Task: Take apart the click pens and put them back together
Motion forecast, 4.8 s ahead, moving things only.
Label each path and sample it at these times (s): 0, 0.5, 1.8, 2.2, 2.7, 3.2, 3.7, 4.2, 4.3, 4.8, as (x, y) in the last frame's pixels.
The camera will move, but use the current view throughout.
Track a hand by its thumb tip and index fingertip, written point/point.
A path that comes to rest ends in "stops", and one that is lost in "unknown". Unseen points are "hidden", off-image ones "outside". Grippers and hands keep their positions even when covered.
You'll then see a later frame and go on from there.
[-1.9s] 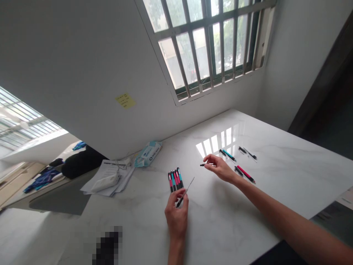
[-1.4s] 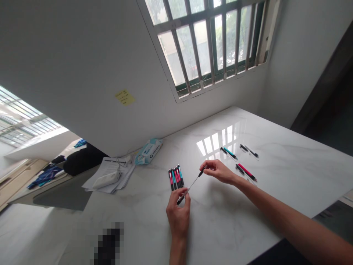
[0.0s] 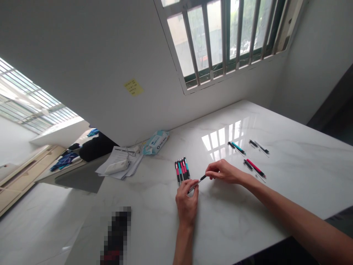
silver click pen barrel: (194, 186) (193, 187) (195, 186) (195, 186) (195, 186) (194, 180) (190, 162) stops
black pen grip section: (204, 177) (203, 177) (205, 177) (205, 177) (205, 177) (206, 176) (196, 168) (192, 171) stops
left hand: (197, 185)/(199, 181) (197, 185)/(199, 181) (199, 184)/(201, 181) (199, 185)/(201, 181) (199, 184)/(201, 181) (194, 184)/(188, 176) (186, 186)/(187, 180) (188, 187)/(190, 181) stops
right hand: (206, 176)/(206, 176) (207, 177)/(206, 177) (206, 178)/(206, 176) (207, 179)/(206, 177) (208, 179)/(208, 178) (209, 176)/(208, 177) (197, 172)/(196, 166) (196, 172)/(193, 167) (205, 166)/(198, 161) (235, 144)/(225, 137)

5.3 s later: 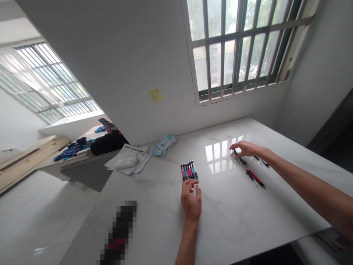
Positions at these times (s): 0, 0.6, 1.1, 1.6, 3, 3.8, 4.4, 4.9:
black pen grip section: (235, 152) (207, 183) (205, 183) (205, 181) (211, 171) stops
left hand: (196, 187)/(199, 183) (210, 187)/(207, 182) (208, 187)/(206, 183) (209, 185)/(207, 181) (215, 173)/(217, 169) (216, 173)/(217, 170) (217, 175)/(218, 173) (219, 174)/(218, 173)
right hand: (237, 155)/(229, 150) (211, 192)/(199, 185) (230, 157)/(229, 151) (232, 154)/(229, 154) (221, 168)/(218, 163) (219, 170)/(218, 168) (219, 173)/(219, 172) (220, 173)/(223, 175)

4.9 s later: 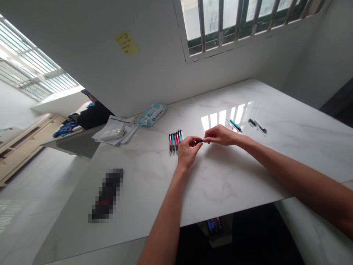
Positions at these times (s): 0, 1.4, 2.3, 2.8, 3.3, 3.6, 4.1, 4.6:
teal click pen barrel: (236, 125) (231, 118) (203, 139) (201, 139) (203, 139) stops
black pen grip section: (199, 141) (194, 134) (198, 136) (197, 135) hidden hidden hidden hidden
left hand: (203, 142)/(202, 141) (201, 135)/(198, 134) (205, 138)/(202, 138) (203, 138)/(201, 137) (206, 141)/(205, 139) stops
right hand: (204, 141)/(208, 143) (229, 119)/(227, 116) (217, 128)/(217, 127) (229, 126)/(230, 126) (209, 132)/(206, 131) (208, 134)/(206, 133) (210, 138)/(207, 136) (227, 129)/(229, 126)

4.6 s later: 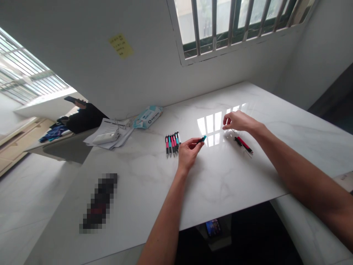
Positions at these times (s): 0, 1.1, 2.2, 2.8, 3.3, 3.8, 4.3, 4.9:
teal click pen barrel: (202, 139) (203, 140) (198, 139) (194, 140) (192, 140) (193, 141) (196, 142) (194, 147)
thin pen ink refill: (228, 132) (228, 128) (203, 126) (202, 131) (203, 133) (203, 135) (204, 138) (201, 136)
left hand: (204, 143)/(203, 140) (205, 143)/(203, 141) (200, 140)/(198, 138) (194, 141)/(195, 139) (191, 142)/(193, 139) (192, 142)/(195, 140) (195, 143)/(198, 141) (200, 143)/(201, 140)
right hand: (223, 130)/(225, 128) (229, 124)/(230, 124) (211, 125)/(212, 126) (222, 127)/(222, 128) (213, 130)/(209, 129) (212, 132)/(208, 132) (211, 136)/(204, 135) (201, 141)/(199, 143)

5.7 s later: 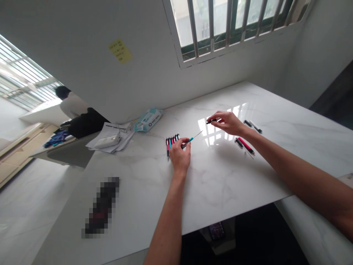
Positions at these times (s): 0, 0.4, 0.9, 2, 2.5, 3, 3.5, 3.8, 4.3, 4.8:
teal click pen barrel: (189, 142) (188, 142) (190, 143) (197, 141) stops
black pen grip section: (212, 121) (210, 127) (208, 131) (205, 134) stops
left hand: (188, 143)/(190, 140) (188, 143)/(189, 141) (189, 144)/(191, 142) (196, 143)/(197, 142) stops
right hand: (211, 123)/(207, 122) (212, 129)/(208, 128) (210, 132)/(206, 131) (207, 135)/(205, 135) (206, 134)/(207, 135) (207, 134)/(209, 137) (207, 137)/(207, 136) (207, 138)/(206, 135) (207, 136)/(209, 137) (208, 137)/(206, 135)

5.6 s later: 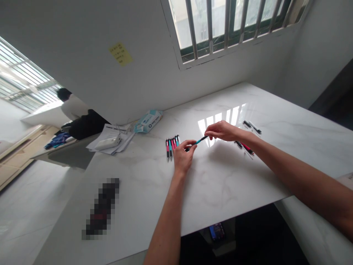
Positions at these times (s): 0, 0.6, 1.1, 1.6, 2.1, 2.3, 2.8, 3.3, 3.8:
teal click pen barrel: (196, 143) (197, 143) (197, 143) (196, 143) (197, 144) (197, 143) (194, 147) (192, 140) (182, 143)
black pen grip section: (204, 138) (205, 138) (205, 138) (205, 138) (204, 139) (204, 139) (202, 145) (200, 144) (186, 148)
left hand: (196, 145)/(197, 143) (197, 146)/(198, 144) (196, 145)/(197, 143) (197, 146)/(197, 143) (198, 146)/(198, 143) (197, 145)/(197, 143) (191, 147)/(193, 137) (167, 146)/(168, 139) (166, 149)/(163, 142)
right hand: (206, 136)/(207, 138) (204, 134)/(211, 142) (207, 137)/(210, 140) (206, 140)/(206, 137) (206, 139)/(208, 139) (206, 138)/(207, 139) (205, 146)/(206, 145) (202, 147)/(199, 145) (187, 150)/(183, 144)

